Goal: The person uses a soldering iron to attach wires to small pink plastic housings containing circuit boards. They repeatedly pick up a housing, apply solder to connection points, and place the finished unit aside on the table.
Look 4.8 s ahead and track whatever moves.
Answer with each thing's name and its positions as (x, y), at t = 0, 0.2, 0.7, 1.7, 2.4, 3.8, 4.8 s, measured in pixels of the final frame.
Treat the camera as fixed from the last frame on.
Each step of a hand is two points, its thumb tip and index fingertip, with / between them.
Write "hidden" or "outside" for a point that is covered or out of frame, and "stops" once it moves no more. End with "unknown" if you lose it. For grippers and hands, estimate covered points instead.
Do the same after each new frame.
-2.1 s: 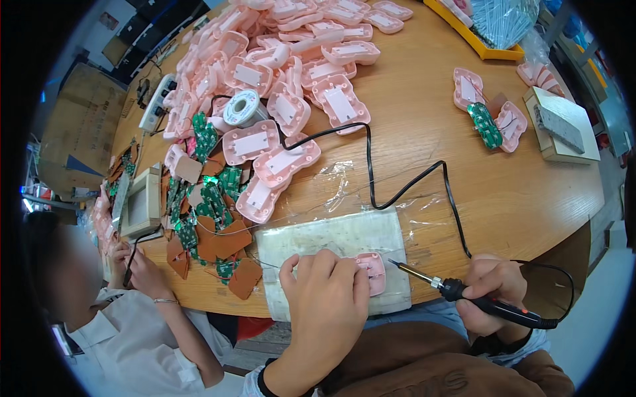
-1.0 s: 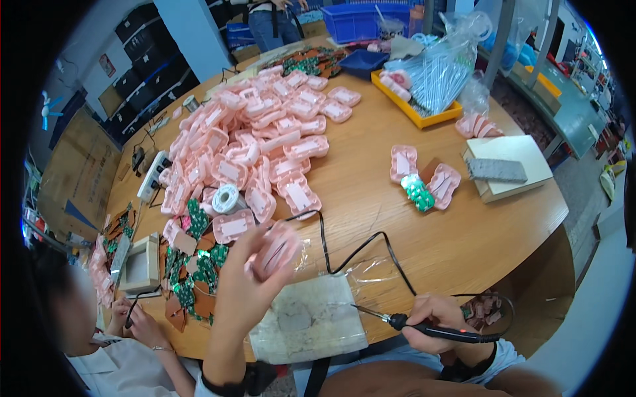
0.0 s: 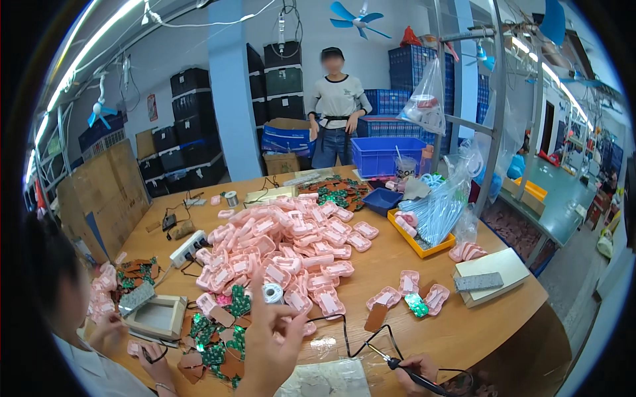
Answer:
black soldering iron: (407, 371) (407, 369) (402, 343) (406, 332) (411, 331) (410, 332) (403, 353)
left hand: (301, 321)/(249, 274) (339, 326)/(288, 270) (267, 311)/(218, 284) (257, 335)/(217, 313) (272, 378)/(210, 367) (203, 349)/(205, 344) (288, 353)/(266, 330)
right hand: (394, 370)/(402, 364) (396, 367)/(403, 360) (394, 341)/(403, 333) (399, 329)/(402, 323) (405, 332)/(405, 326) (407, 327)/(409, 326) (397, 356)/(401, 349)

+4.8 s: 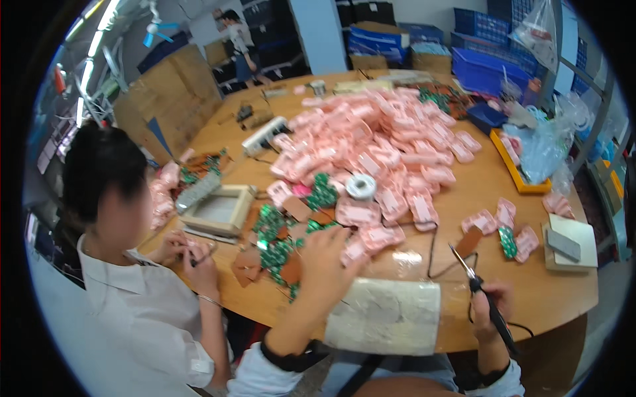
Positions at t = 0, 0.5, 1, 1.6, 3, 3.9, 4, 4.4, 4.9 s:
black soldering iron: (484, 296) (493, 305) (491, 310) (514, 306) (506, 279) (485, 319) (485, 326) (467, 343) (473, 342)
pink plastic housing: (381, 238) (381, 297) (402, 318) stops
thin solder wire: hidden (324, 266) (324, 266) (346, 275) (342, 297) (325, 315) (321, 323) (321, 328) (320, 330)
left hand: (366, 263)/(347, 231) (370, 314)/(368, 278) (329, 297)/(329, 287) (436, 263)/(435, 260) (369, 322)/(373, 317) (394, 329)/(393, 323) (400, 329)/(400, 324) stops
right hand: (476, 297)/(484, 289) (485, 308)/(496, 299) (487, 311)/(498, 301) (510, 307)/(520, 299) (475, 300)/(501, 278) (469, 332)/(489, 312) (471, 338)/(491, 319) (456, 353)/(468, 339) (458, 354)/(470, 340)

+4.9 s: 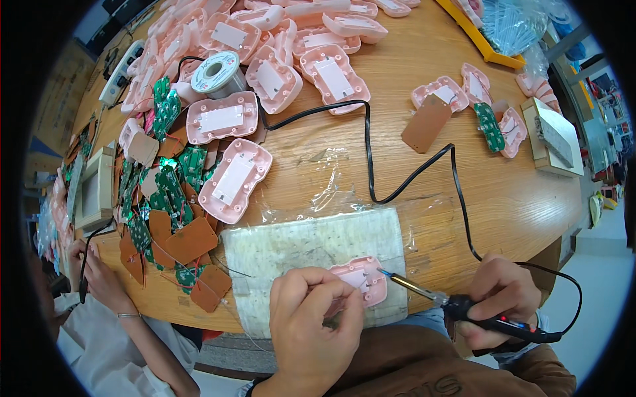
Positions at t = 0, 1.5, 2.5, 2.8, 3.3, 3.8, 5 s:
black soldering iron: (472, 313) (514, 271) (545, 261) (502, 234) (512, 273) (504, 269) (519, 286)
pink plastic housing: (353, 284) (347, 302) stops
brown-backed green circuit board: hidden hidden (149, 173) (353, 313) (407, 327) (395, 347) hidden
thin solder wire: (238, 318) (225, 242) (282, 248) stops
left hand: (353, 295)/(347, 293) (395, 110)/(382, 97) (122, 136)/(131, 137) (259, 268)/(282, 262) (344, 325)/(377, 307) (392, 335)/(395, 317) (287, 334)/(285, 335)
right hand: (450, 331)/(468, 315) (501, 283)/(522, 266) (557, 292)/(542, 242) (423, 311)/(473, 239) (434, 321)/(495, 292) (418, 334)/(481, 286) (480, 331)/(505, 258)

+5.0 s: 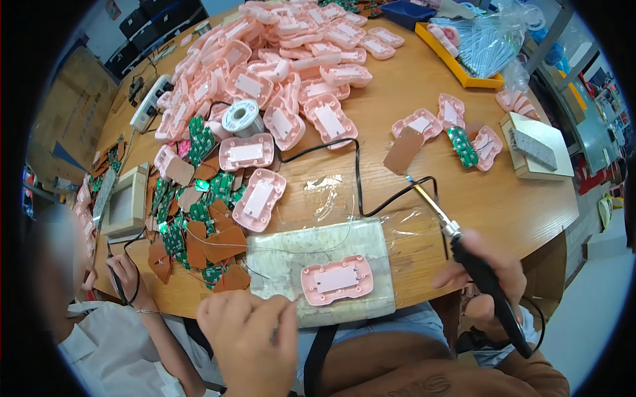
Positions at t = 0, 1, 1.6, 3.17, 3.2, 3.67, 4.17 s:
black soldering iron: (473, 264) (451, 307) (433, 319) (435, 302) (435, 302) (450, 294) (458, 297)
pink plastic housing: (337, 280) (342, 276) (342, 278) (349, 283) stops
left hand: (291, 311)/(288, 309) (349, 295)/(346, 290) (349, 294)/(346, 289) (348, 285)/(346, 285) (348, 284)/(346, 285) (347, 284)/(345, 286) (350, 286)/(342, 289)
right hand: (443, 304)/(456, 241) (439, 321)/(452, 302) (426, 328)/(429, 320) (423, 313)/(431, 301) (423, 314)/(430, 301) (438, 308)/(448, 293) (443, 309)/(455, 296)

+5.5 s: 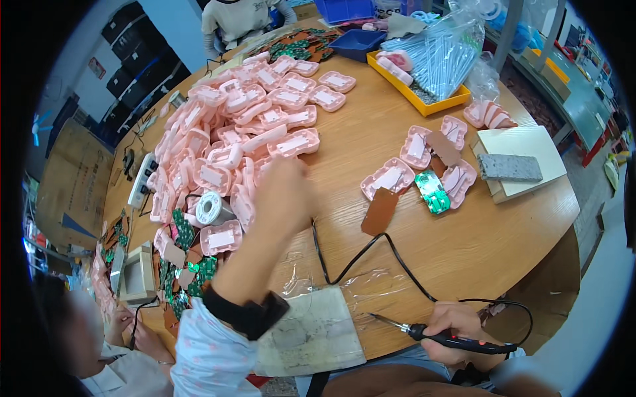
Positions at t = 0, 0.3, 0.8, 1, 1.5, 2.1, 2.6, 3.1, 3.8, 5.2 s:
black soldering iron: (435, 336) (432, 333) (439, 332) (439, 332) (441, 327) (462, 299) (392, 313) (380, 344) (397, 362) (394, 363)
pink plastic housing: hidden (290, 199) (300, 332) (309, 363) (309, 363) (309, 363) (309, 363) (318, 357) (326, 343) (325, 343)
thin solder wire: (270, 318) (270, 318) (270, 318) (270, 318) (270, 318) (233, 319) (238, 348) (244, 379) (249, 369) (250, 369)
left hand: (313, 185)/(304, 178) (287, 191)/(264, 180) (283, 331)/(307, 325) (315, 331)/(326, 322) (241, 336)/(238, 330) (304, 314)/(299, 306) (334, 361)/(323, 342) (321, 359)/(314, 354) (331, 348)/(324, 343) (332, 346)/(324, 346)
right hand: (420, 345)/(428, 335) (418, 341)/(426, 331) (427, 338)/(436, 328) (428, 339)/(437, 329) (432, 334)/(441, 323) (453, 329)/(454, 280) (354, 338)/(374, 313) (366, 375)/(375, 321) (388, 370)/(388, 362) (387, 368)/(388, 364)

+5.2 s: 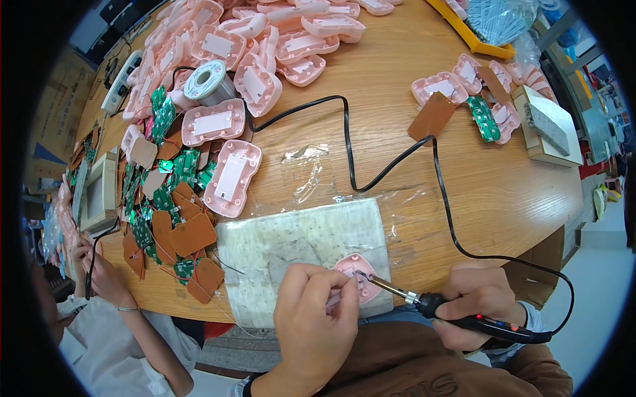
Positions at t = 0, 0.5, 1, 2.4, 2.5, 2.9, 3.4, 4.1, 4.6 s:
black soldering iron: (447, 312) (457, 310) (467, 306) (500, 194) (504, 193) (486, 234) (491, 279) (481, 283) (467, 288)
brown-backed green circuit board: (193, 234) (193, 234) (193, 234) (331, 294) (343, 306) (338, 337) (362, 353) (351, 330) (347, 320)
thin solder wire: (235, 321) (234, 316) (225, 293) (210, 298) stops
left hand: (350, 287)/(343, 287) (351, 290)/(343, 289) (333, 274)/(323, 272) (315, 307)/(298, 258) (317, 310)/(300, 266) (335, 336)/(323, 339) (397, 381)/(365, 299) (322, 310)/(321, 305) (356, 307)/(349, 302)
right hand: (432, 320)/(443, 313) (442, 322)/(454, 314) (450, 317)/(463, 307) (434, 243)/(470, 189) (434, 251)/(480, 193) (427, 279)/(461, 230) (412, 345)/(452, 302) (444, 326)/(491, 264) (435, 323)/(447, 294)

